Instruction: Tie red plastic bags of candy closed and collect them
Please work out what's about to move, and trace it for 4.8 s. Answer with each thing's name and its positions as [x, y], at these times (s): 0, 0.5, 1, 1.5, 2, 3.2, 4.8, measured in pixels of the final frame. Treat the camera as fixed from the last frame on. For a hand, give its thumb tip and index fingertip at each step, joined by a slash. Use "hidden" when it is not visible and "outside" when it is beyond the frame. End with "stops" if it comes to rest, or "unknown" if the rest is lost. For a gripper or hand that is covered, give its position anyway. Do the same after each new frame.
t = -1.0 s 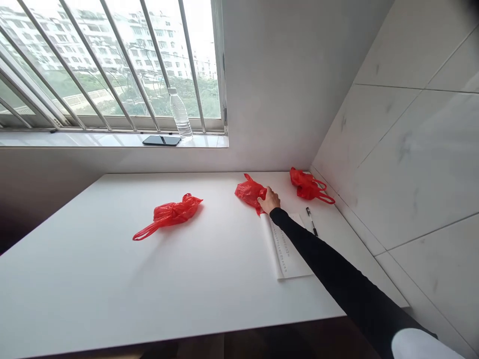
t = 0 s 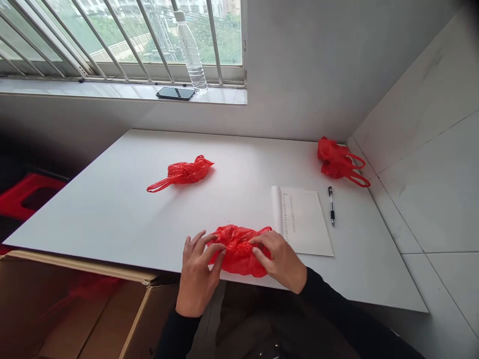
red plastic bag of candy: [239, 250] [242, 255] [240, 254] [228, 259] [223, 271] [232, 282] [243, 297]
left hand: [218, 251]/[223, 249] [222, 257]/[225, 252] [207, 258]/[207, 251] [214, 268]/[198, 258] [196, 266]/[181, 265] [189, 308]/[190, 274] [189, 299]/[199, 279]
right hand: [258, 249]/[252, 246] [271, 246]/[269, 247] [287, 251]/[285, 233] [256, 260]/[250, 259] [236, 299]/[255, 296] unknown

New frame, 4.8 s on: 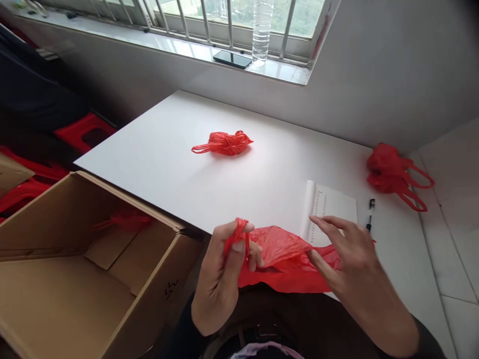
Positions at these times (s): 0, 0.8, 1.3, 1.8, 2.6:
red plastic bag of candy: [283, 261] [302, 273] [320, 264] [305, 247] [307, 241]
left hand: [239, 244]/[253, 230] [357, 303]/[344, 260] [337, 245]/[332, 243] [316, 225]/[316, 211] [315, 246]/[305, 251]

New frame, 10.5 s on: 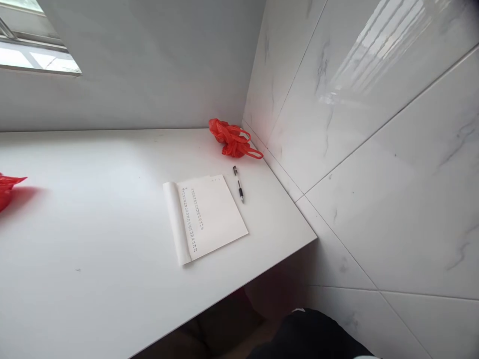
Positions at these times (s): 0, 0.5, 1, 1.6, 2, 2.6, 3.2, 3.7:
red plastic bag of candy: [6, 189] [6, 189] outside [68, 268] outside [78, 353] [132, 319] [124, 347]

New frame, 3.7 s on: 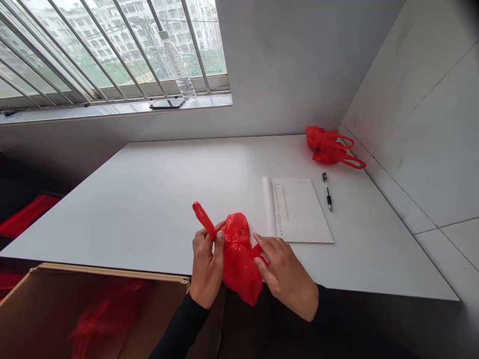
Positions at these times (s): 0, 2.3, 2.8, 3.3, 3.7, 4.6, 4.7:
red plastic bag of candy: [322, 142] [322, 142] [315, 122] [255, 202] [274, 267] [297, 254] [295, 251]
right hand: [259, 257]/[250, 239] [322, 153]/[329, 142] [317, 106]/[318, 107] [291, 160]/[284, 166] [292, 203]/[284, 212] [336, 211]/[326, 216] [338, 212]/[328, 216]

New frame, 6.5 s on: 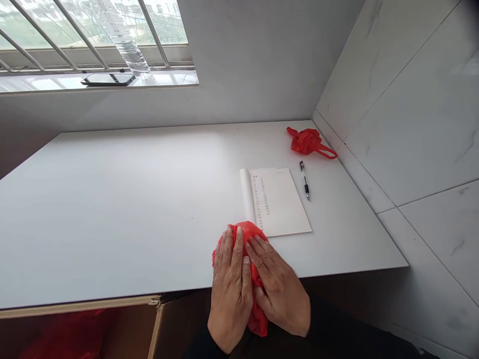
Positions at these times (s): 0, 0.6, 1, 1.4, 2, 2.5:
red plastic bag of candy: [245, 264] [244, 278] [225, 334] [205, 295] [240, 279] [238, 272]
left hand: [245, 263]/[242, 233] [205, 276]/[196, 261] [217, 314]/[218, 287] [190, 323]/[193, 297] [219, 281]/[227, 265] [209, 271]/[211, 256]
right hand: [254, 280]/[245, 244] [272, 281]/[259, 254] outside [245, 315]/[234, 294] [269, 267]/[245, 264] [274, 254]/[269, 246]

